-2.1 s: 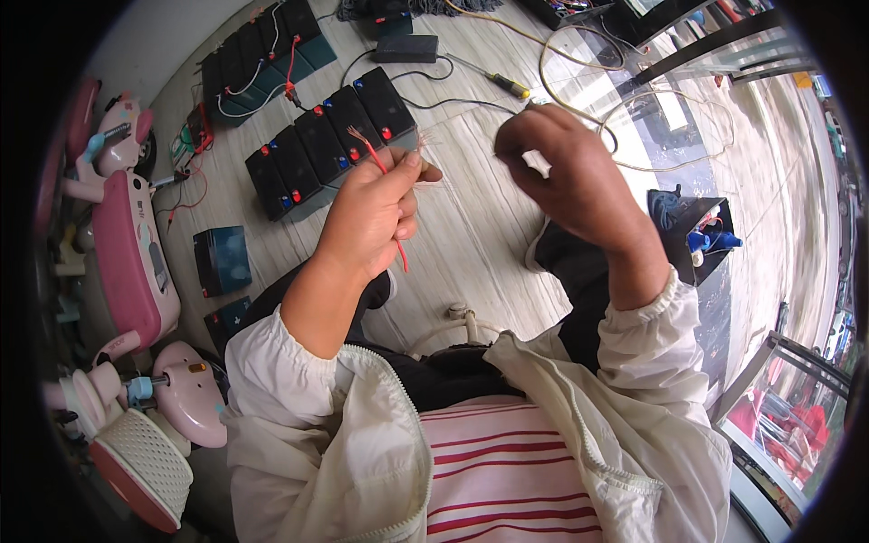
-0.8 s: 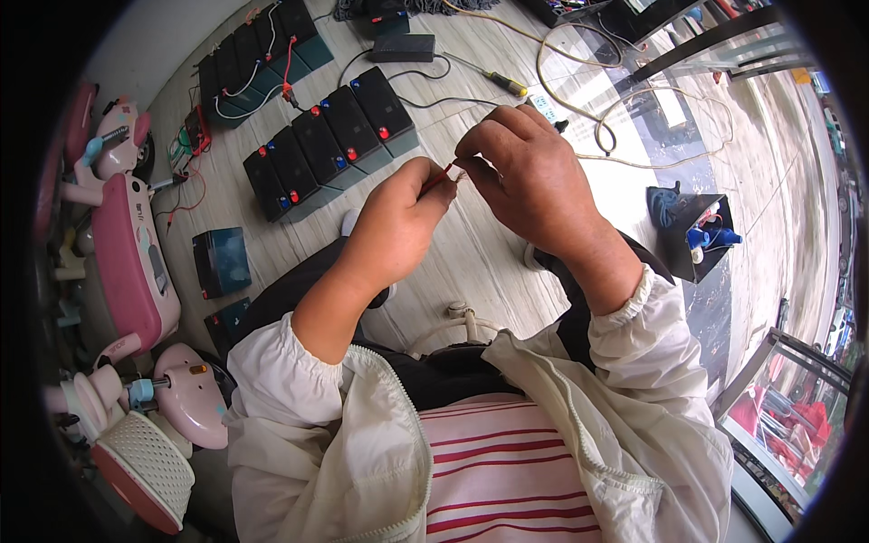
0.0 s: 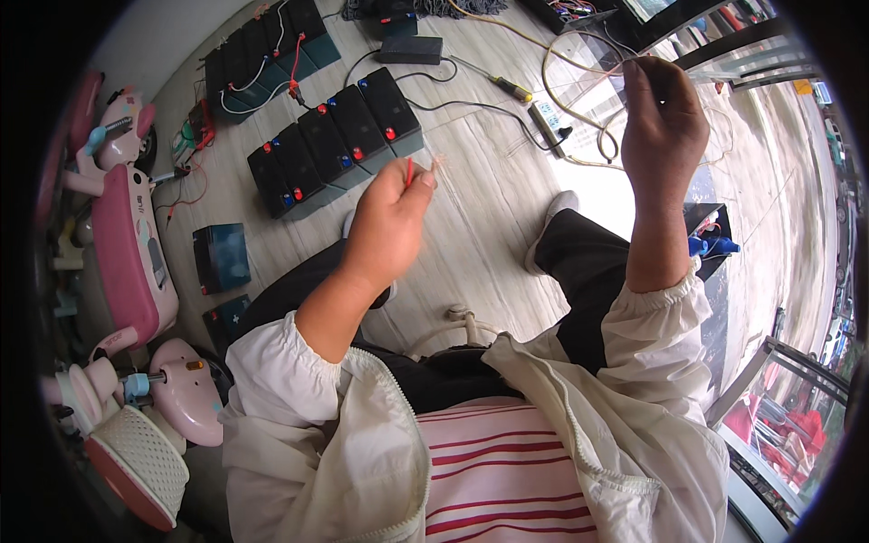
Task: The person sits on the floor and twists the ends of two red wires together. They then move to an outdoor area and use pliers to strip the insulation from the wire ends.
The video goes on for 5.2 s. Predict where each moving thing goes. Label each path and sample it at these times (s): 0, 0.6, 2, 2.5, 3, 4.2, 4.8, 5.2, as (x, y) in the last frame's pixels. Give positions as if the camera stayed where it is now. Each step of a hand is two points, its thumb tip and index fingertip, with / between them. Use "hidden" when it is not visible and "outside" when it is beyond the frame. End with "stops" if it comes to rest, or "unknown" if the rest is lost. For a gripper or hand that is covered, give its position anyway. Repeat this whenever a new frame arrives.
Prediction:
short red wire: (409, 174) (428, 196) (457, 164) (433, 175) (456, 179) (449, 224) (425, 199) (432, 203)
bundle of bare copper strands: (434, 167) (462, 160) hidden (459, 181) (471, 188) (458, 225) (458, 161) (469, 168)
left hand: (431, 174)/(429, 190) (459, 163)/(457, 178) (473, 187)/(463, 193) (453, 192)/(439, 203) (463, 196)/(448, 201) (447, 235)/(437, 234) (447, 165)/(456, 179) (461, 175)/(461, 187)
right hand: (624, 70)/(628, 66) (481, 166)/(489, 155) (481, 156)/(476, 149) (535, 107)/(536, 82) (484, 171)/(479, 158) (527, 154)/(528, 159) (483, 186)/(484, 176) (492, 175)/(492, 160)

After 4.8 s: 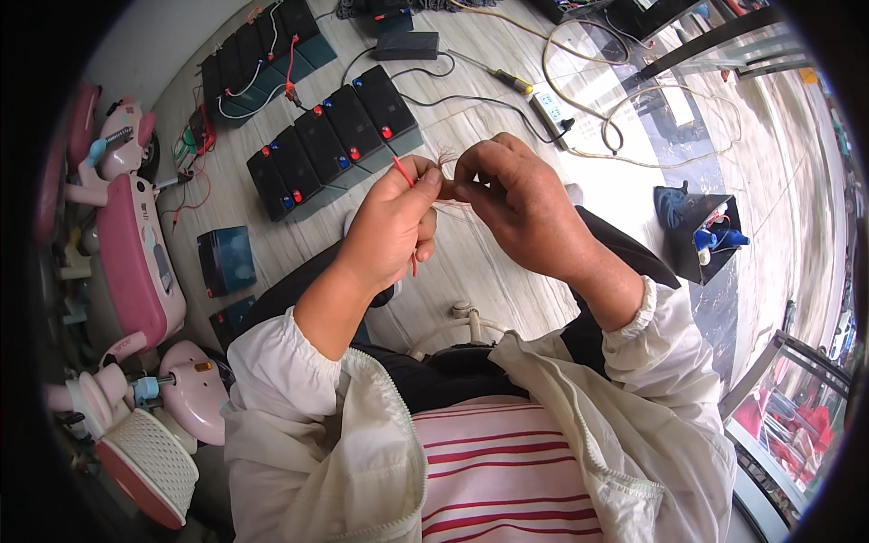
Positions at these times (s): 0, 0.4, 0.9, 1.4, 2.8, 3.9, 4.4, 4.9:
short red wire: (413, 204) (419, 207) (437, 187) (446, 193) (410, 192) (406, 194) (387, 187) (414, 202)
bundle of bare copper strands: (444, 163) (455, 169) (458, 193) hidden hidden (486, 155) (472, 209) (465, 189)
left hand: (433, 168)/(444, 181) (448, 178)/(449, 190) (454, 199)/(446, 198) (455, 205)/(441, 207) (447, 174)/(447, 184) (440, 187)/(444, 206) (416, 157)/(424, 174) (449, 181)/(457, 193)
right hand: (470, 189)/(470, 178) (480, 176)/(479, 161) (471, 186)/(450, 166) (468, 192)/(462, 180) (461, 193)/(449, 163) (546, 124)/(548, 120) (518, 180)/(522, 172) (495, 176)/(489, 163)

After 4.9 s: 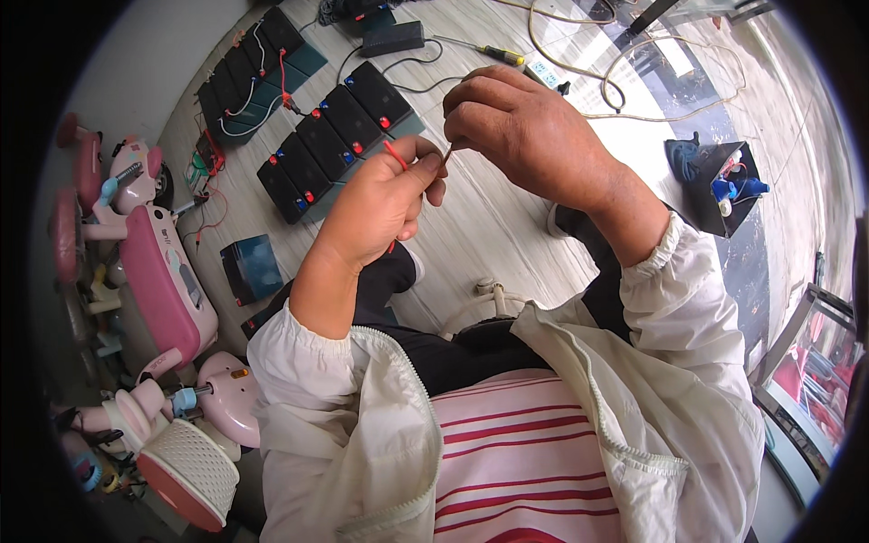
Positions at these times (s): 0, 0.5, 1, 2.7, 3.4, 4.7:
short red wire: (402, 176) (392, 170) (389, 162) (385, 130) (401, 152) (442, 170)
left hand: (432, 151)/(443, 162) (437, 160)/(448, 169) (427, 156)/(432, 166) (430, 96)/(444, 96) (447, 146)/(466, 155) (444, 173)/(447, 172)
right hand: (472, 137)/(464, 126) (463, 147)/(461, 135) (474, 125)/(456, 100) (448, 126)/(440, 96) (478, 136)/(473, 132) (470, 162)/(466, 168)

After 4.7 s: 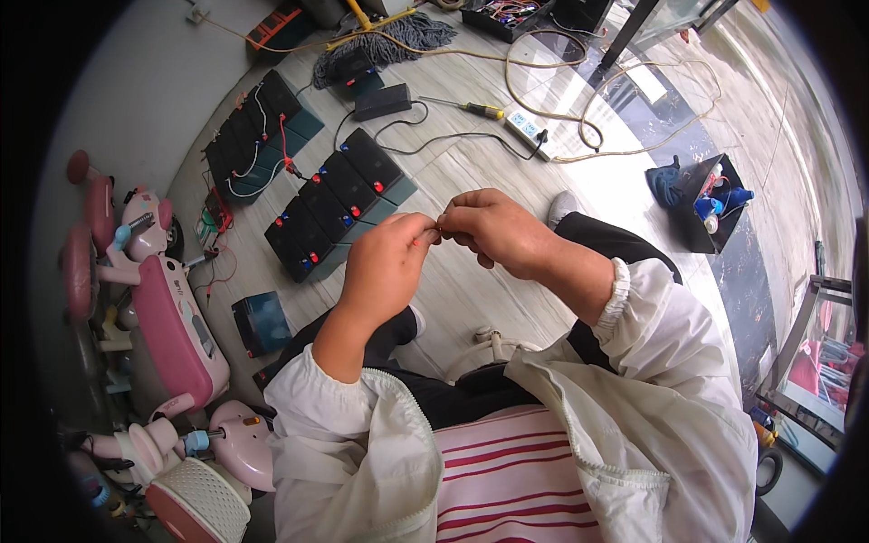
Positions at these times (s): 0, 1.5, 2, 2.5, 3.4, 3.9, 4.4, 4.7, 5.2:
short red wire: (426, 233) (395, 239) (390, 229) (398, 221) (400, 230) (398, 232) (401, 237) (400, 239) (393, 235)
bundle of bare copper strands: (439, 228) (434, 277) (429, 261) (430, 238) (441, 219) (444, 215) (446, 213) (442, 211) (436, 194)
left hand: (428, 236)/(431, 235) (429, 230)/(442, 247) (423, 206)/(434, 225) (429, 203)/(442, 216) (437, 221)/(454, 238) (444, 222)/(455, 236) (446, 229)/(456, 242) (441, 228)/(453, 239) (436, 223)/(448, 235)
right hand: (448, 225)/(447, 230) (437, 216)/(428, 229) (433, 200)/(434, 212) (429, 180)/(430, 194) (431, 169)/(443, 182) (433, 171)/(448, 181) (437, 169)/(449, 177) (429, 179)/(448, 193) (430, 183)/(440, 197)

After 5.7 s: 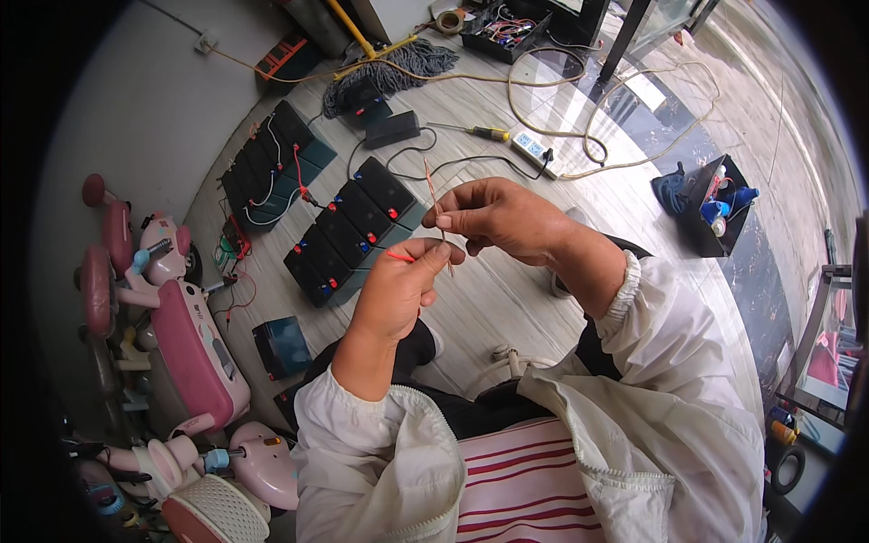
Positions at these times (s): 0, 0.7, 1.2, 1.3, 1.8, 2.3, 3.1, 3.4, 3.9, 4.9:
short red wire: (405, 259) (411, 259) (412, 259) (414, 258) (409, 256) (402, 230) (412, 252) (428, 257) (438, 264) (449, 223)
bundle of bare copper strands: (439, 216) (448, 208) (449, 202) (448, 202) (467, 177) (441, 220) (436, 240) (445, 242) (442, 244) (452, 205)
left hand: (445, 247)/(458, 259) (450, 247)/(462, 258) (450, 245)/(461, 259) (451, 245)/(461, 258) (385, 213)/(409, 217) (379, 215)/(391, 205) (395, 214)/(395, 208) (400, 213)/(408, 209) (419, 218)/(419, 222) (421, 187)/(443, 188)
right hand: (435, 218)/(451, 229) (432, 221)/(452, 231) (437, 211)/(455, 222) (436, 212)/(454, 222) (458, 195)/(449, 195) (424, 244)/(432, 239) (419, 266)/(414, 279) (423, 263)/(418, 272) (424, 253)/(426, 275) (435, 217)/(435, 253)

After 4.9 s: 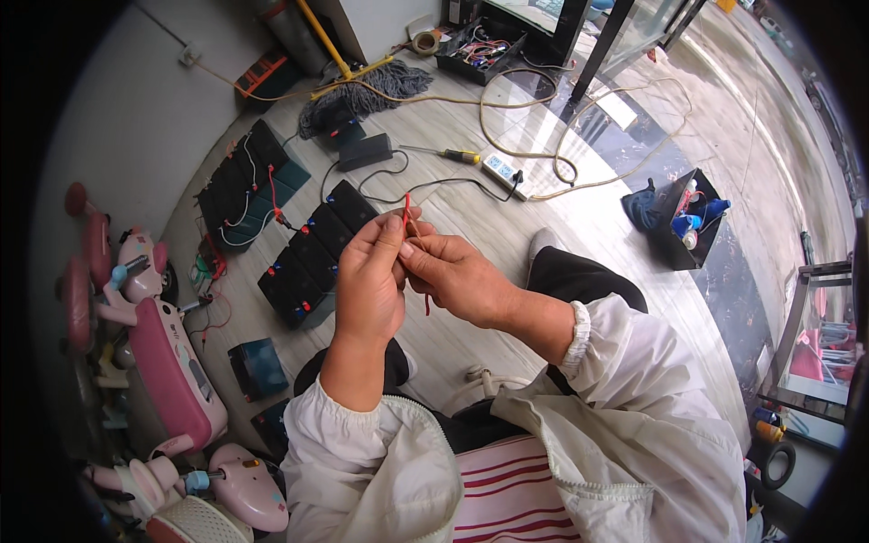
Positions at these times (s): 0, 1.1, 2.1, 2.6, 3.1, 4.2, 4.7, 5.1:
short red wire: (414, 251) (390, 266) (387, 274) (385, 277) (371, 236) (403, 254) (423, 265) (429, 257)
bundle of bare copper strands: (417, 233) (391, 259) (398, 280) (403, 290) (460, 207) hidden (418, 244) (423, 232)
left hand: (387, 216)/(409, 216) (366, 225)/(377, 223) (371, 234)/(369, 241) (358, 222)/(370, 230) (317, 212)/(340, 201) (401, 249)/(412, 243) (358, 225)/(365, 209) (322, 219)/(339, 211)
right hand: (401, 246)/(402, 281) (381, 280)/(372, 285) (387, 292)/(393, 308) (394, 305)/(406, 331) (446, 213)/(426, 235) (406, 268)/(398, 280) (422, 243)/(403, 254) (429, 227)/(407, 237)

